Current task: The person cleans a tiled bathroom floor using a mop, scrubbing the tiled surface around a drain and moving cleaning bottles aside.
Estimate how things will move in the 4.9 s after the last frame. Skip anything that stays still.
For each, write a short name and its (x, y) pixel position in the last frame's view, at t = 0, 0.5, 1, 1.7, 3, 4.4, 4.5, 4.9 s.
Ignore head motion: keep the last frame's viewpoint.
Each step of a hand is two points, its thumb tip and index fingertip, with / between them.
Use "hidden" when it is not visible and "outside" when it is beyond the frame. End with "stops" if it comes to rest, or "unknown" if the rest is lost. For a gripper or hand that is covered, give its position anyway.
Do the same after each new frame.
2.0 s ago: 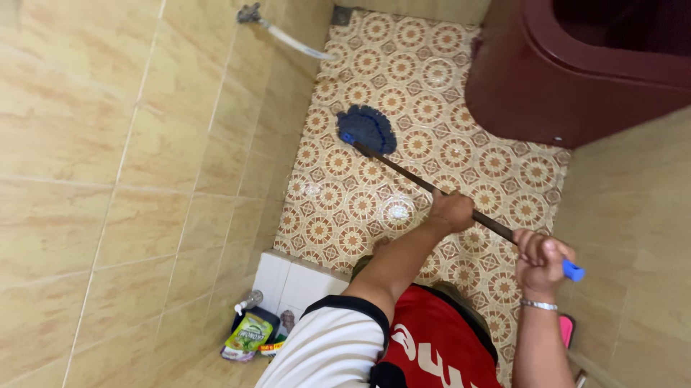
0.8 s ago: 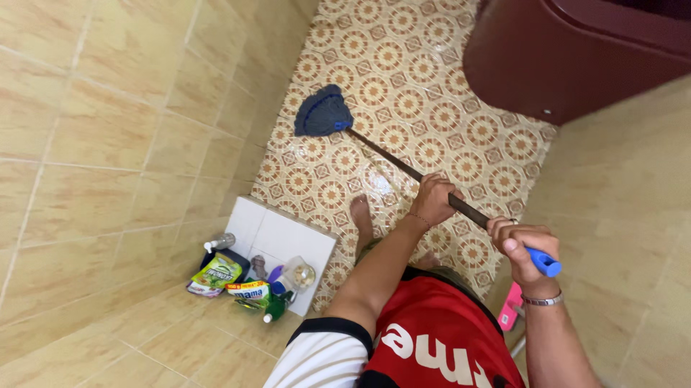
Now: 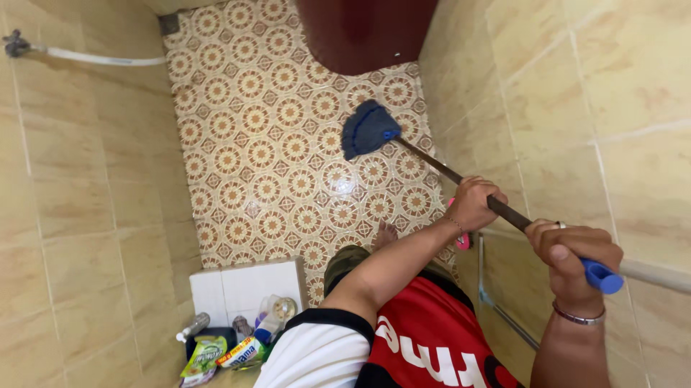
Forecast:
blue string mop with dark handle: (436, 164) (451, 219) (375, 269) (236, 313) (223, 281) (104, 72) (109, 67) (150, 99)
left hand: (502, 203)/(499, 206) (514, 250)/(515, 249) (441, 282)/(437, 281) (311, 294)/(311, 297) (306, 250)/(304, 255) (190, 127)/(176, 112) (190, 136)/(181, 127) (232, 166)/(228, 159)
right hand: (555, 248)/(562, 264) (558, 311)/(568, 331) (481, 363)/(496, 364) (311, 361)/(337, 354) (285, 336)/(312, 327) (154, 116)/(166, 124) (155, 118)/(168, 122) (205, 178)/(217, 174)

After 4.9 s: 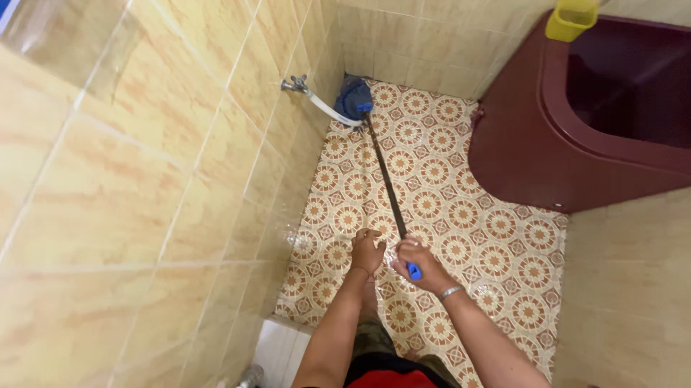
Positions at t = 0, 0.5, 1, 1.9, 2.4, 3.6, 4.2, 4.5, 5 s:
blue string mop with dark handle: (384, 174) (429, 289) (435, 308) (333, 154) (316, 169) (311, 160) (304, 149) (330, 179) (390, 240)
left hand: (383, 243)/(379, 233) (411, 299)/(408, 287) (397, 293)/(393, 283) (322, 280)/(321, 270) (308, 259)/(309, 251) (312, 215)/(310, 189) (283, 265)/(281, 249) (310, 261)/(309, 245) (380, 286)/(378, 259)
right hand: (391, 263)/(408, 267) outside (445, 387)/outside (335, 207)/(340, 213) (296, 257)/(317, 262) (290, 232)/(301, 246) (294, 227)/(310, 230) (317, 269)/(327, 268) (380, 324)/(395, 334)

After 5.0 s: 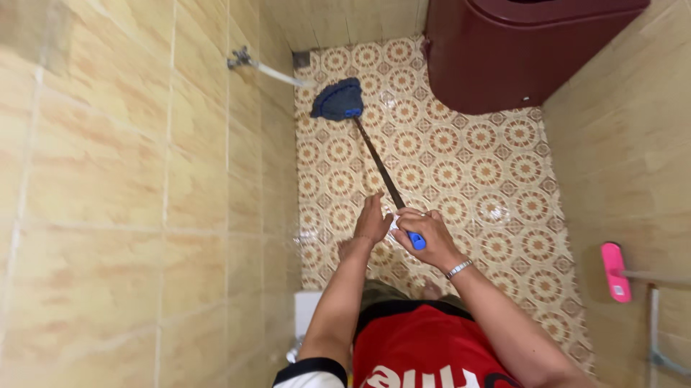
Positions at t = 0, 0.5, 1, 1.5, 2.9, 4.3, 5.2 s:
blue string mop with dark handle: (377, 160) (433, 207) (400, 177) (332, 124) (421, 147) (428, 54) (369, 52)
left hand: (390, 215)/(381, 192) (404, 213)/(409, 200) (378, 199)/(378, 186) (320, 207)/(320, 198) (444, 190)/(441, 181) (438, 106)/(435, 108) (423, 64)/(420, 71)
right hand: (394, 235)/(410, 238) (448, 268)/(465, 279) (412, 220)/(420, 232) (342, 162)/(352, 174) (452, 223)/(463, 236) (438, 106)/(445, 118) outside/(486, 10)

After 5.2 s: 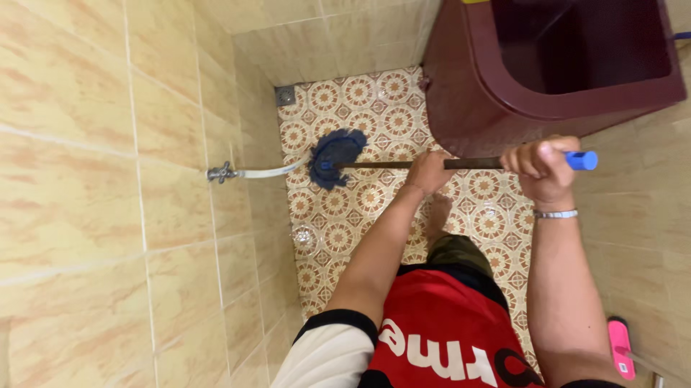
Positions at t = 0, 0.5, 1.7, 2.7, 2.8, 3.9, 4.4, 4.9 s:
blue string mop with dark handle: (394, 165) (388, 180) outside (412, 293) (393, 297) outside outside (689, 374)
left hand: (456, 166)/(450, 170) (444, 197)/(433, 200) outside (467, 291)/(461, 289) (443, 294)/(437, 297) outside outside outside
right hand: (546, 146)/(549, 175) (517, 207)/(525, 226) outside (589, 337)/(579, 347) (536, 349)/(528, 354) outside outside outside

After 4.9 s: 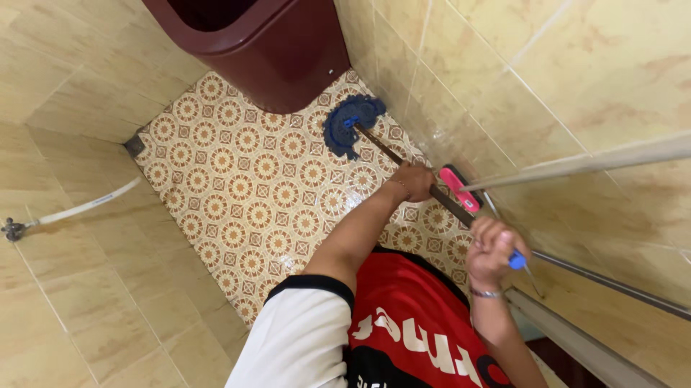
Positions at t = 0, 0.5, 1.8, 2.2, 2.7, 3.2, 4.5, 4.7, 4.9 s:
blue string mop with dark handle: (389, 153) (375, 144) (398, 230) (341, 219) (326, 269) (313, 291) (193, 136) (204, 153) (212, 175)
left hand: (432, 194)/(426, 193) (406, 183)/(414, 163) (440, 249)/(439, 227) (363, 249)/(357, 230) (386, 273)/(377, 242) (381, 291)/(372, 293) (301, 254)/(291, 247) (309, 260)/(301, 254) (314, 264)/(306, 257)
right hand: (506, 234)/(493, 247) (469, 206)/(463, 220) (540, 312)/(539, 325) (402, 238)/(405, 249) (428, 317)/(430, 329) outside (241, 190)/(253, 187) (249, 218)/(257, 211) (250, 247)/(269, 239)

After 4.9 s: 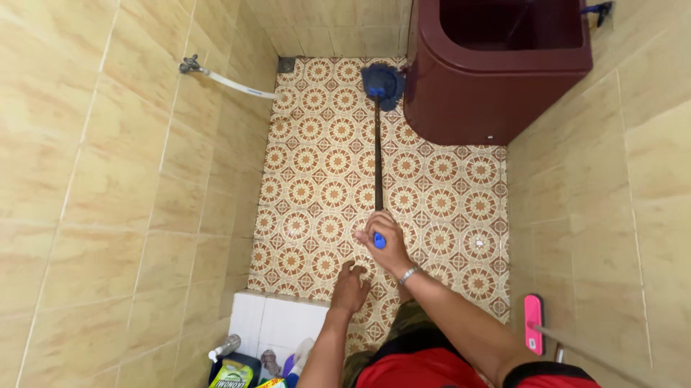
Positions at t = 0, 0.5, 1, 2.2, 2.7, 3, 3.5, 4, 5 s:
blue string mop with dark handle: (378, 151) (377, 285) (341, 327) (350, 376) outside (408, 366) (314, 299) (267, 258) (267, 151)
left hand: (368, 283)/(364, 270) (397, 318)/(394, 286) (398, 332)/(399, 337) (395, 362)/(386, 370) (478, 387)/outside (454, 369)/(449, 375) (362, 302)/(360, 304) (320, 277)/(319, 280) (294, 191)/(295, 192)
right hand: (352, 233)/(370, 239) outside outside outside outside outside outside (308, 365)/(323, 375) (263, 233)/(274, 237)

